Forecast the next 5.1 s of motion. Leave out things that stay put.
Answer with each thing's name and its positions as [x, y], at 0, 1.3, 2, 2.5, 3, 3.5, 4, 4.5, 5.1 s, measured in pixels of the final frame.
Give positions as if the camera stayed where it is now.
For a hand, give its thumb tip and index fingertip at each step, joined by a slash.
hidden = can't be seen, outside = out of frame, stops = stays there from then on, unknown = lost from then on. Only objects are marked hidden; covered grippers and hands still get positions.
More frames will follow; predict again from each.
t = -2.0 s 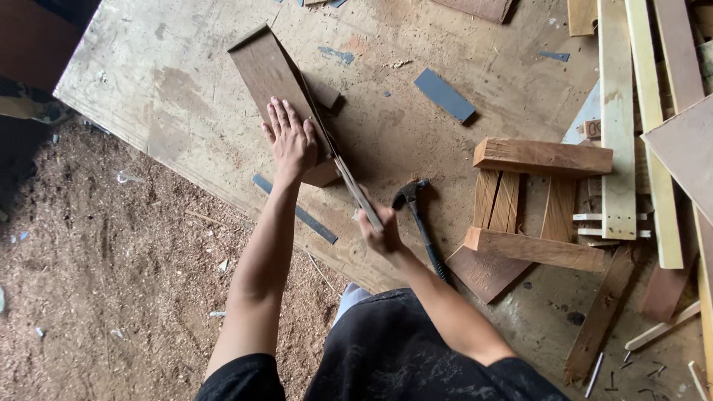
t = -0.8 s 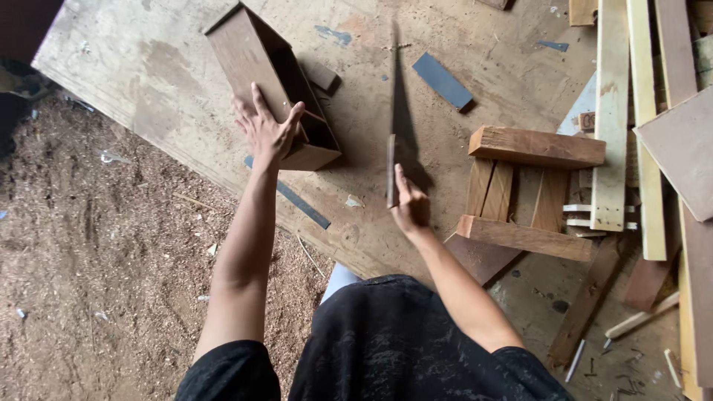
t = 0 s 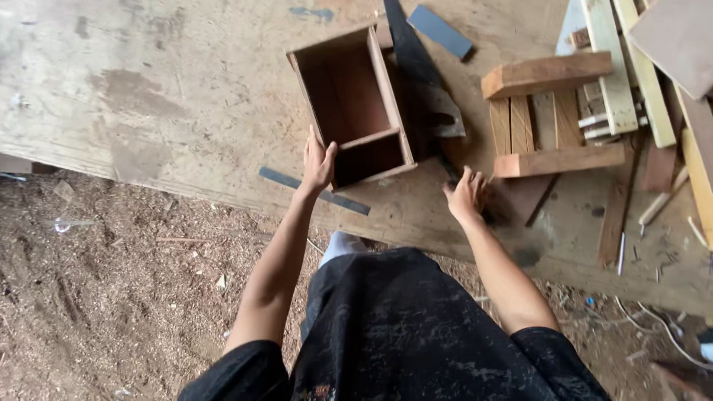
wooden box with divider: [352, 108] [360, 109] [355, 111] [328, 103] [329, 105] [342, 125] stops
claw hammer with black handle: [455, 178] [387, 172] [394, 160] [408, 157] [416, 150] [405, 176] [406, 171] [400, 181] [415, 188]
left hand: [332, 145]/[308, 125] [346, 163]/[322, 135] [356, 152]/[346, 137] [337, 141]/[332, 140] [349, 161]/[332, 142] [373, 169]/[360, 162] [372, 167]/[366, 152] [372, 162]/[361, 157] [370, 160]/[360, 159]
right hand: [446, 183]/[466, 165] [400, 194]/[410, 200] [404, 186]/[409, 198] [413, 182]/[413, 195] [404, 173]/[407, 188] [396, 197]/[402, 209] [392, 188]/[395, 199] [398, 206]/[400, 213] [411, 214]/[418, 222]

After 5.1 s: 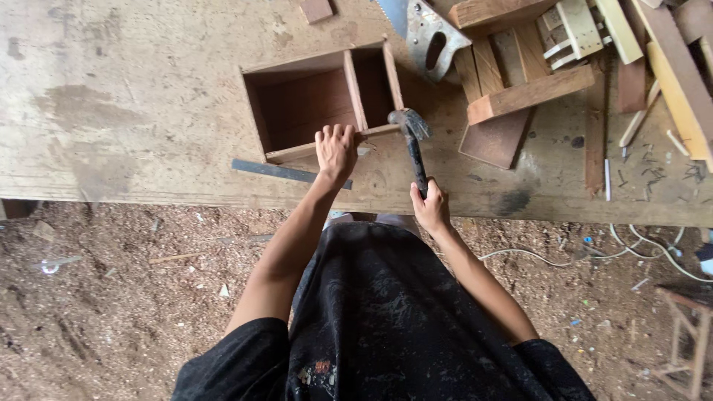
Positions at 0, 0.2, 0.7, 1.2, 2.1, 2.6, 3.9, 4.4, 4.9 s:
wooden box with divider: [323, 100] [314, 105] [325, 115] [342, 106] [348, 113] [353, 105] [355, 110] [346, 110] [346, 110]
hand saw: [410, 16] [410, 16] [410, 16] [410, 16] [410, 16] outside [372, 12] stops
claw hammer with black handle: [416, 156] [426, 159] [426, 158] [443, 161] hidden hidden hidden hidden hidden
thin wood piece with blue-grey face: hidden hidden outside outside outside outside [382, 22] [342, 50] [364, 38]
left hand: [362, 136]/[352, 136] [361, 131]/[355, 130] [300, 90]/[269, 70] [298, 102]/[293, 114] [319, 81]/[286, 56] [324, 72]/[288, 47] [327, 75]/[294, 46] [343, 50]/[335, 48] [337, 46]/[330, 42]
right hand: [414, 184]/[423, 191] [422, 182]/[431, 187] [432, 178]/[440, 168] [375, 113]/[383, 116] [427, 49]/[445, 21] [417, 64]/[423, 43] [378, 55]/[376, 37] [362, 56]/[356, 29] [369, 49]/[362, 9]

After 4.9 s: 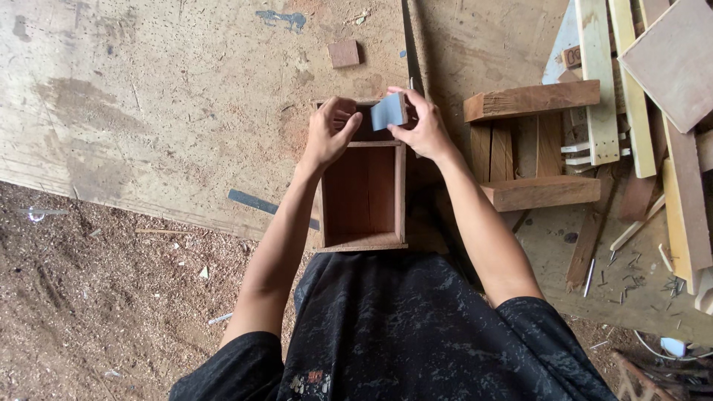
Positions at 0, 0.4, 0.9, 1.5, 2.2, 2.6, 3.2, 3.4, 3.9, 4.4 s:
thin wood piece with blue-grey face: [389, 111] [394, 105] [370, 114] [369, 165] [366, 165] [361, 170] [350, 171] [354, 168] [358, 174] [459, 142]
left hand: [359, 116]/[354, 105] [358, 113]/[351, 100] [333, 118]/[328, 109] [306, 126]/[300, 110] [314, 192]/[296, 166] [306, 193]/[301, 179] [356, 188]/[345, 185] [358, 180]/[348, 178] [357, 186]/[355, 192] [330, 153]/[302, 121]
right hand: [390, 125]/[392, 88] [413, 108]/[415, 87] [395, 118]/[399, 111] [399, 164]/[400, 157] [382, 189]/[388, 187] [367, 196]/[373, 194] [366, 190]/[368, 176] [366, 191]/[364, 177] [358, 184]/[362, 187] [457, 155]/[461, 146]

